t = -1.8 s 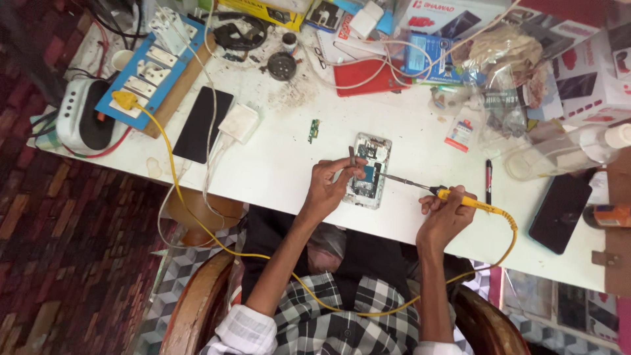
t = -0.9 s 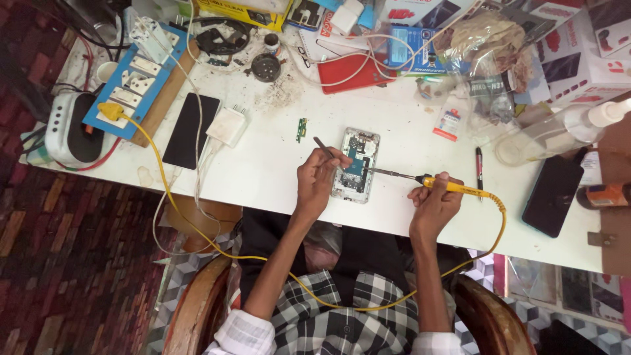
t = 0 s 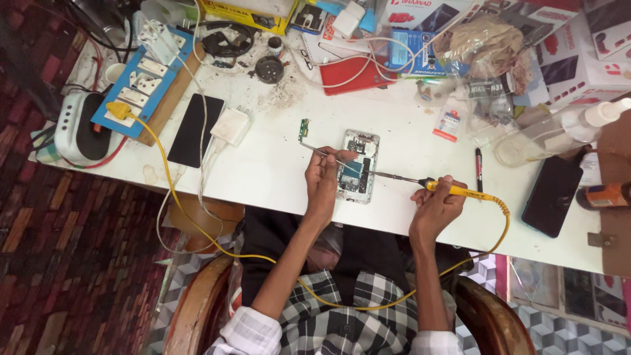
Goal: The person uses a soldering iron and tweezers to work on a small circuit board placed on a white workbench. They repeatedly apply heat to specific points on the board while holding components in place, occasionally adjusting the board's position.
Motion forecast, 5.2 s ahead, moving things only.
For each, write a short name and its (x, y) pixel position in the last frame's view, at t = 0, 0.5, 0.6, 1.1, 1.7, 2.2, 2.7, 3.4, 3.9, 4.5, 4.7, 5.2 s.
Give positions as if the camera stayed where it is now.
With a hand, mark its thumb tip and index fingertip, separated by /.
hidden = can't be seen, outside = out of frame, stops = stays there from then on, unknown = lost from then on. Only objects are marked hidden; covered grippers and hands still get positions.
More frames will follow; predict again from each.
left hand: (333, 153)/(340, 153) (333, 156)/(340, 153) (332, 153)/(338, 148) (336, 151)/(344, 146) (335, 153)/(341, 144) (339, 157)/(345, 149) (339, 164)/(347, 158) (338, 170)/(346, 165) stops

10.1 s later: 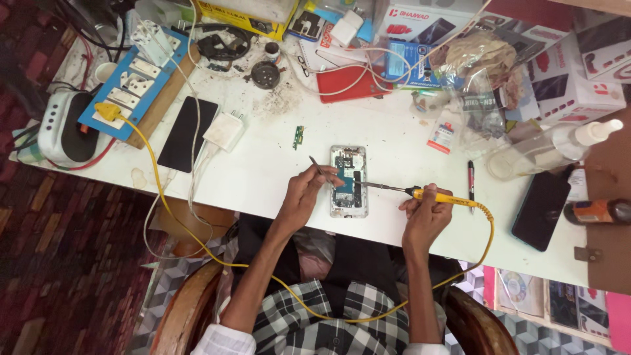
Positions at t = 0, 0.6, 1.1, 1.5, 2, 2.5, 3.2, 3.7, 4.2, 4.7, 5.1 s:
metal tweezers: (319, 170) (316, 174) (317, 182) (314, 177) stops
left hand: (327, 175)/(338, 172) (322, 176)/(336, 179) (323, 183)/(333, 190) stops

